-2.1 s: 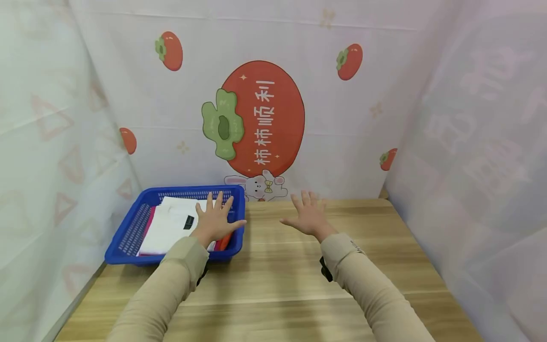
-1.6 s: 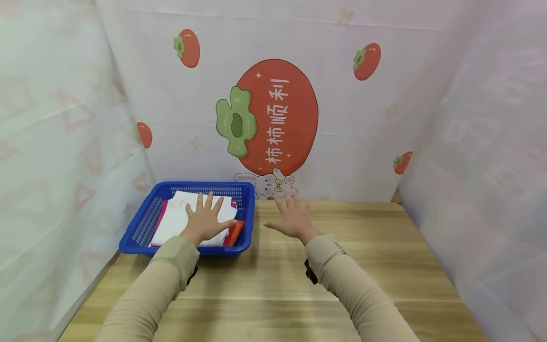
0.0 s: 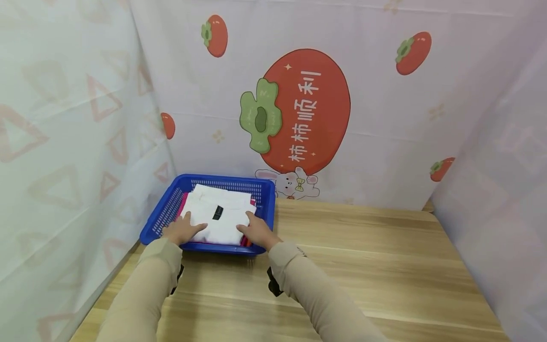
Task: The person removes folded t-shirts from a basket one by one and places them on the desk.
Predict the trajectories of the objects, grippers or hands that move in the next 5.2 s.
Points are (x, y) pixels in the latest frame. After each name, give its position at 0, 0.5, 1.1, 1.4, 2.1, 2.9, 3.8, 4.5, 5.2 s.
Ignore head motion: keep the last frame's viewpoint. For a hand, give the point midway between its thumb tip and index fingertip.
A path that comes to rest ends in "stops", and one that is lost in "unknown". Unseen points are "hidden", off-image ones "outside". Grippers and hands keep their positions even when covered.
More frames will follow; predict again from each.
white folded t-shirt with black label: (218, 215) (219, 213) (218, 213) (217, 214) (217, 212) (250, 208) (318, 215) (338, 229) (331, 241)
left hand: (195, 219) (183, 219) (184, 221) (185, 220) (186, 212) (216, 204) (283, 210) (306, 223) (297, 236)
right hand: (241, 219) (248, 219) (243, 224) (239, 227) (240, 221) (278, 209) (342, 224) (363, 239) (360, 246)

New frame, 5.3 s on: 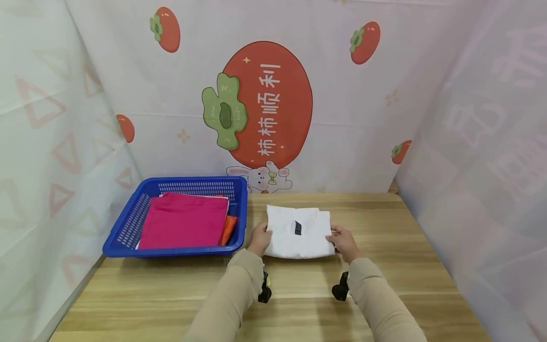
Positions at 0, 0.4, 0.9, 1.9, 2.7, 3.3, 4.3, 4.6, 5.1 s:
left hand: (272, 229) (271, 234) (270, 237) (267, 236) (274, 224) (251, 217) (197, 219) (186, 219) (175, 217)
right hand: (328, 234) (330, 238) (330, 242) (334, 241) (321, 227) (293, 224) (245, 221) (238, 221) (227, 221)

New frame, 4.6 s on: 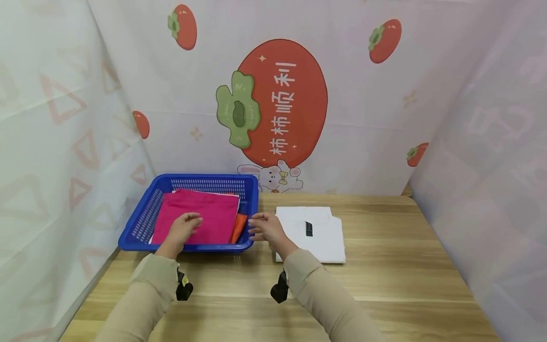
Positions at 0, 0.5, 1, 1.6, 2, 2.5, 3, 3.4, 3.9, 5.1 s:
left hand: (198, 217) (187, 214) (172, 221) (162, 227) (163, 227) (163, 220) (164, 220) (164, 222) (166, 220) (167, 208)
right hand: (250, 220) (239, 220) (228, 221) (222, 224) (226, 223) (224, 224) (227, 226) (229, 224) (231, 219) (224, 217)

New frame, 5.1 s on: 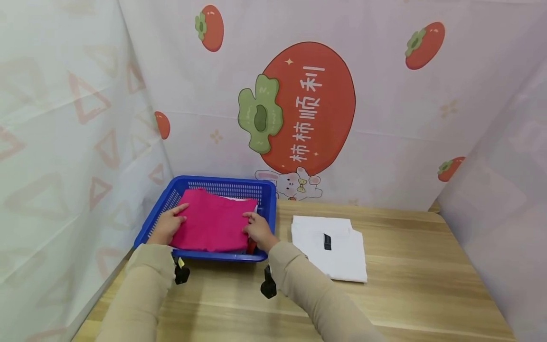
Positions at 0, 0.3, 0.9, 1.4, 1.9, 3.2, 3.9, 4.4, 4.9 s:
pink folded t-shirt: (214, 221) (215, 219) (229, 221) (258, 224) (291, 233) (378, 268) (396, 276) (407, 278) (414, 277)
left hand: (184, 211) (184, 209) (199, 210) (226, 213) (263, 218) (353, 246) (370, 255) (379, 262) (384, 265)
right hand: (241, 224) (244, 220) (261, 220) (290, 225) (324, 235) (407, 270) (421, 281) (440, 289) (451, 288)

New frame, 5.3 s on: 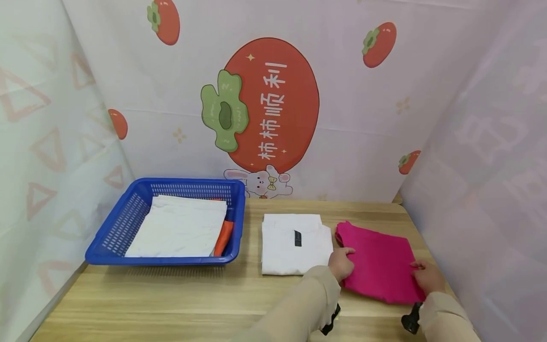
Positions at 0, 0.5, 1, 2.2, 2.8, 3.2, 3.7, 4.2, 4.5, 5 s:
left hand: (354, 261) (350, 266) (343, 254) (285, 238) (253, 235) (228, 229) (203, 228) (185, 226) (178, 225) (161, 228)

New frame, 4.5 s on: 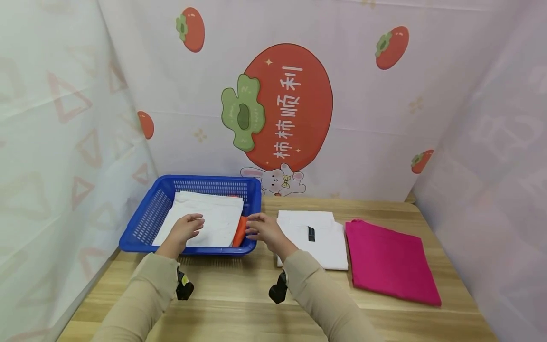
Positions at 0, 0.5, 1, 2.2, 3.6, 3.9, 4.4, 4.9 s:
left hand: (201, 218) (185, 221) (173, 227) (167, 229) (174, 220) (176, 220) (175, 219) (174, 215)
right hand: (247, 222) (234, 220) (227, 227) (227, 232) (223, 232) (225, 229) stops

